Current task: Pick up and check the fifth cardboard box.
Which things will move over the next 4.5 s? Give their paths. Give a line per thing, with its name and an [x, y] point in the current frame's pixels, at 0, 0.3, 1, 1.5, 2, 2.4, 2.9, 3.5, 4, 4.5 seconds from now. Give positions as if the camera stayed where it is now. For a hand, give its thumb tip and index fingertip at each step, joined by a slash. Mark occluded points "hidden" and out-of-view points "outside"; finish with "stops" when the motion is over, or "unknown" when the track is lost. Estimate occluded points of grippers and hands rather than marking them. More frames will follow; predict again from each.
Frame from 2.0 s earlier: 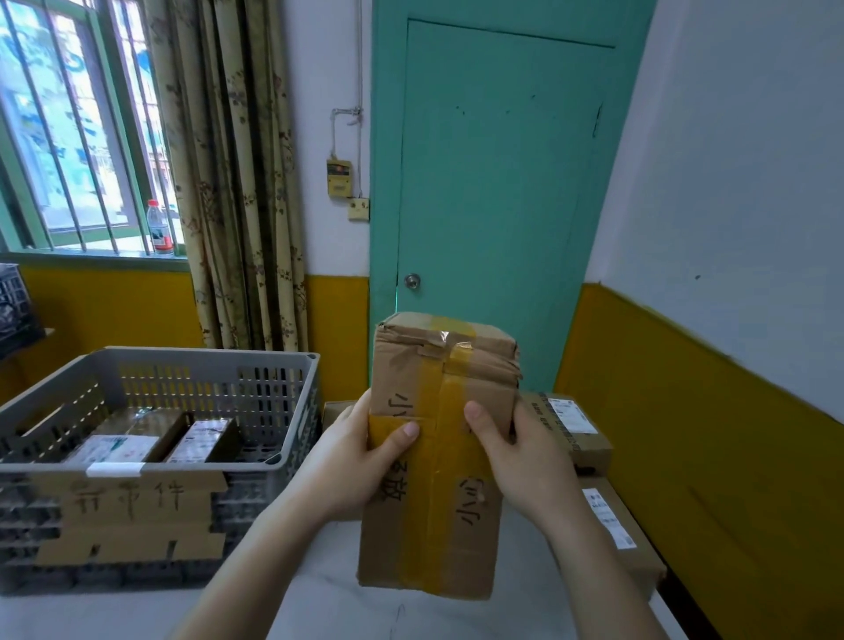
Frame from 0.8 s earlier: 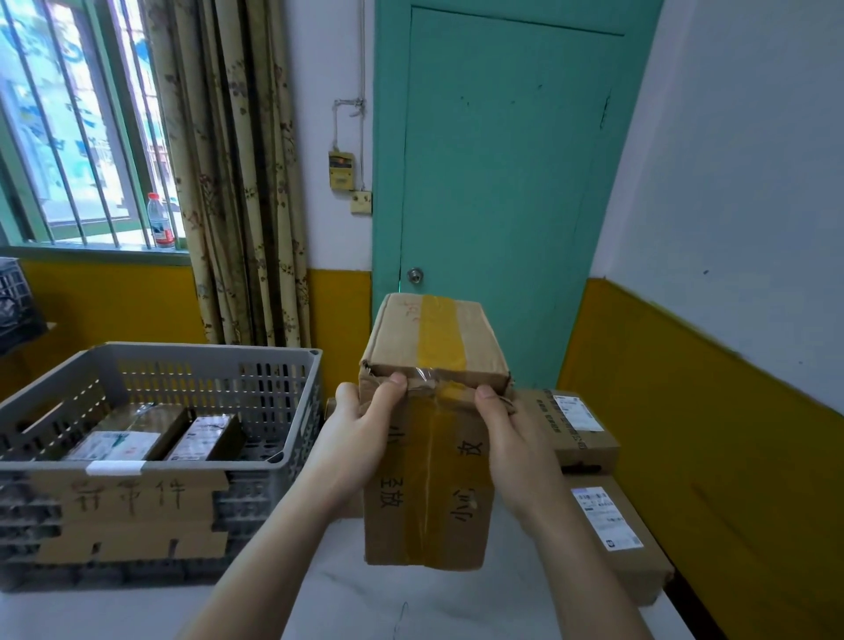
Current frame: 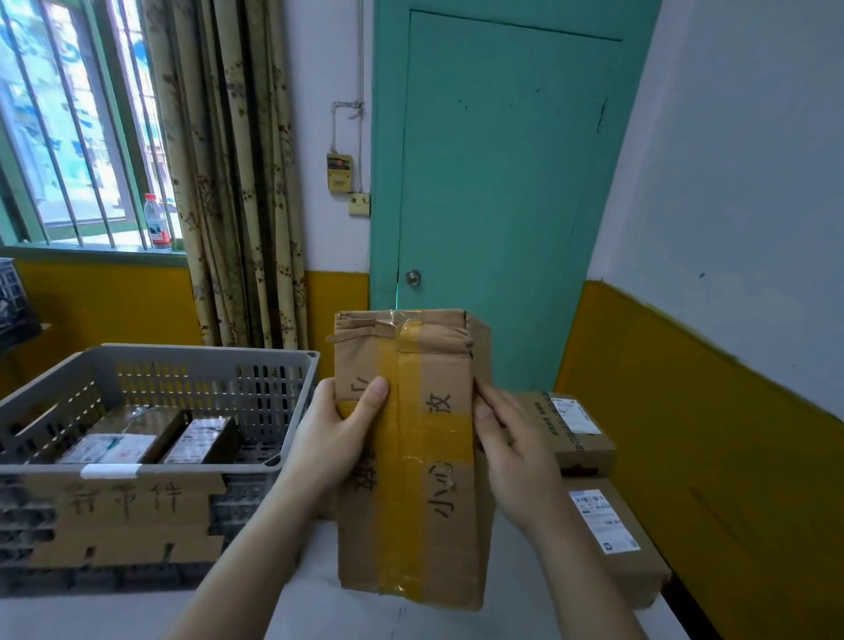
large cardboard box with yellow tape: [413, 455] [424, 462] [439, 477] [439, 452] [449, 451] [450, 457] [447, 449] [425, 440] [424, 442] [435, 445]
left hand: [382, 381]/[363, 378] [418, 421]/[345, 359] [475, 479]/[382, 369] [423, 432]/[357, 359] [389, 415]/[359, 357] [384, 391]/[371, 369] [387, 394]/[372, 367] [377, 408]/[361, 380] [378, 414]/[344, 382] [405, 406]/[374, 381]
right hand: [481, 396]/[462, 372] [466, 403]/[484, 379] [469, 416]/[500, 396] [485, 421]/[533, 394] [506, 420]/[527, 419] [500, 420]/[517, 420] [469, 429]/[524, 412] [532, 403]/[500, 408] [525, 420]/[490, 421] [482, 429]/[500, 426]

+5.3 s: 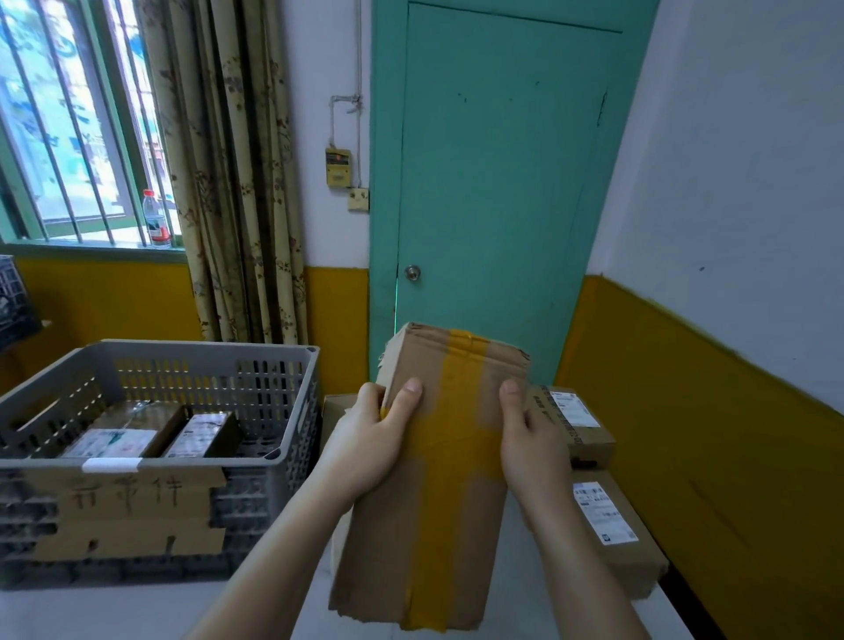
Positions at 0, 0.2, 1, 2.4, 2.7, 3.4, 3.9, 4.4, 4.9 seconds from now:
large cardboard box with yellow tape: [435, 472] [435, 474] [449, 427] [422, 408] [432, 413] [399, 380] [323, 329] [217, 314] [132, 328]
left hand: [414, 376]/[401, 391] [413, 381]/[402, 390] [426, 431]/[391, 369] [364, 411]/[369, 393] [363, 406]/[355, 377] [325, 354]/[327, 352] [232, 309]/[253, 323] [126, 299]/[131, 301] [54, 301]/[74, 306]
right hand: [510, 378]/[500, 419] [505, 385]/[498, 432] [480, 400]/[485, 368] [492, 415]/[511, 405] [500, 416]/[529, 405] [454, 382]/[493, 361] [370, 323]/[394, 296] [266, 306]/[304, 279] [182, 318]/[216, 307]

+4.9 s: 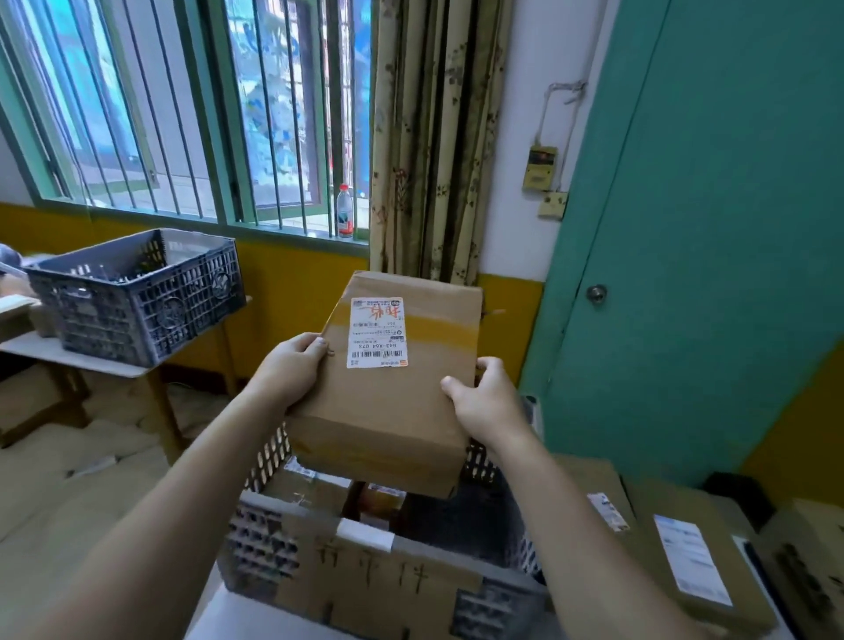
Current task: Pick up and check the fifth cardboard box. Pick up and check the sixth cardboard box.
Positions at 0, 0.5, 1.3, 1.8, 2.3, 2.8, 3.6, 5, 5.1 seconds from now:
large cardboard box with yellow tape: [393, 376] [348, 421] [336, 449] [347, 449] [346, 447] [330, 423] stops
left hand: [321, 332]/[331, 335] [285, 367]/[291, 368] [281, 394]/[277, 398] [296, 388]/[287, 389] [302, 380]/[292, 380] [371, 358]/[369, 362] [646, 447]/[636, 447] [681, 550]/[649, 528] [676, 559]/[640, 534]
right hand: [446, 373]/[474, 358] [376, 413]/[394, 398] [359, 437]/[384, 426] [373, 426]/[392, 429] [396, 422]/[429, 423] [461, 405]/[482, 404] [720, 482]/[722, 476] [732, 567]/[743, 557] [729, 574]/[732, 564]

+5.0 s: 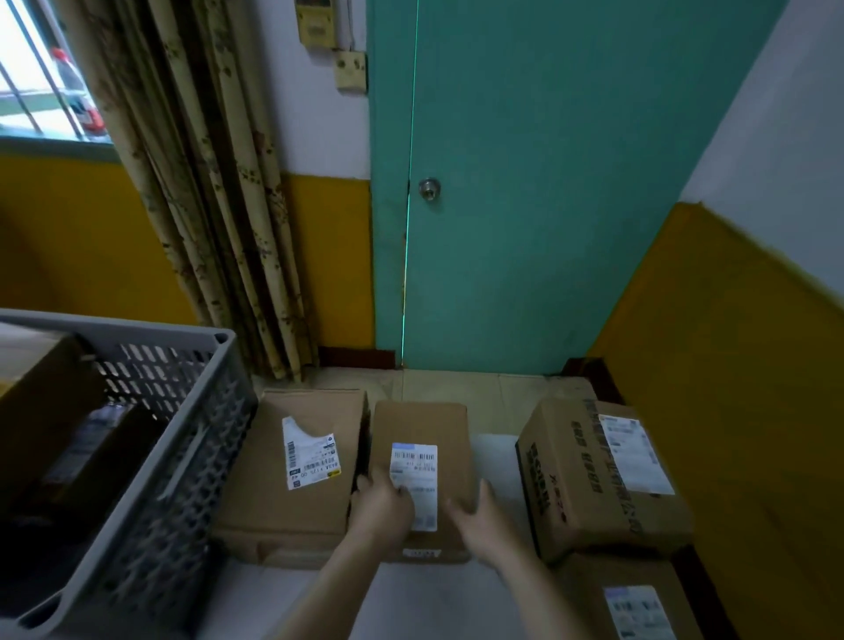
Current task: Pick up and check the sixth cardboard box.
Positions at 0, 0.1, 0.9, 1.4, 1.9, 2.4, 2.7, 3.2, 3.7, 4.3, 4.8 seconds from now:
small cardboard box with 0104 sticker: [421, 480] [421, 482] [461, 480] [432, 604] outside outside outside outside outside outside outside
left hand: [397, 483]/[380, 461] [392, 493]/[372, 469] [422, 473]/[393, 460] [358, 569]/[342, 569] outside outside unknown
right hand: [445, 491]/[475, 471] [439, 500]/[462, 481] [508, 484]/[521, 479] [521, 615]/[519, 637] outside unknown

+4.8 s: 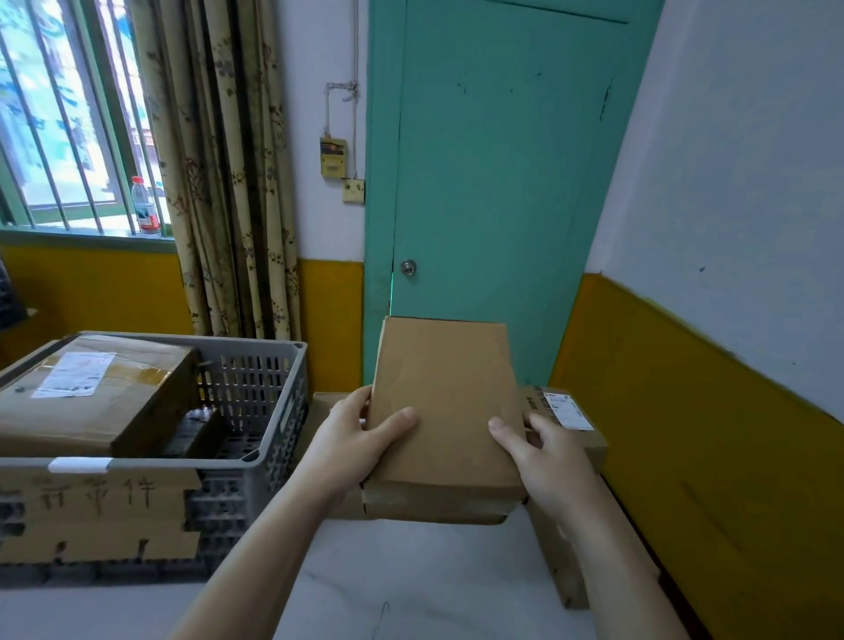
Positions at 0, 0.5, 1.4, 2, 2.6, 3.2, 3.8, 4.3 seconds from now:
small cardboard box with 0104 sticker: [443, 418] [447, 419] [441, 446] [445, 421] [445, 425] [453, 437] [450, 417] [454, 409]
left hand: [411, 410]/[385, 380] [408, 410]/[386, 389] [403, 387]/[383, 386] [391, 370]/[381, 406] [394, 392]/[398, 390] [405, 383]/[379, 406] [396, 386]/[383, 393] [393, 392]/[381, 376]
right hand: [490, 416]/[485, 424] [487, 417]/[494, 414] [490, 407]/[499, 434] [520, 383]/[497, 405] [498, 403]/[491, 397] [511, 392]/[511, 424] [511, 424]/[494, 432] [509, 410]/[510, 401]

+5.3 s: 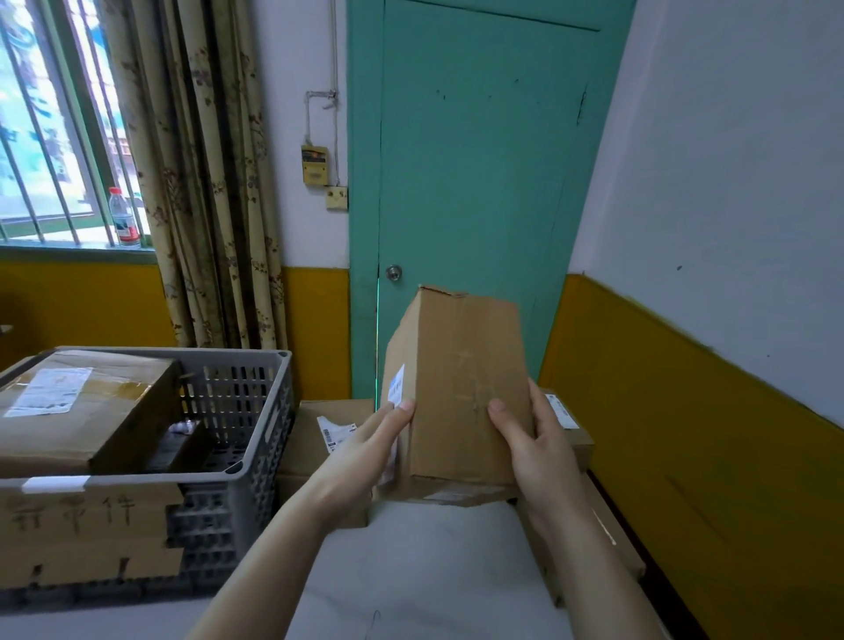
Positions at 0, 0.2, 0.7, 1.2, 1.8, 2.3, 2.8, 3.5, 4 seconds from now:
small cardboard box with 0104 sticker: [455, 397] [450, 396] [436, 401] [438, 429] [429, 457] [423, 468] [410, 424] [428, 412] [434, 407]
left hand: [414, 393]/[428, 405] [422, 393]/[413, 395] [410, 393]/[387, 376] [410, 396]/[400, 385] [406, 385]/[393, 410] [403, 384]/[389, 412] [387, 380]/[374, 390] [381, 379]/[371, 383] [406, 416]/[388, 376]
right hand: [493, 393]/[513, 369] [488, 393]/[507, 367] [460, 419]/[466, 392] [468, 402]/[463, 410] [491, 385]/[474, 428] [484, 387]/[488, 454] [485, 390]/[455, 399] [488, 415]/[493, 409] [473, 432]/[484, 387]

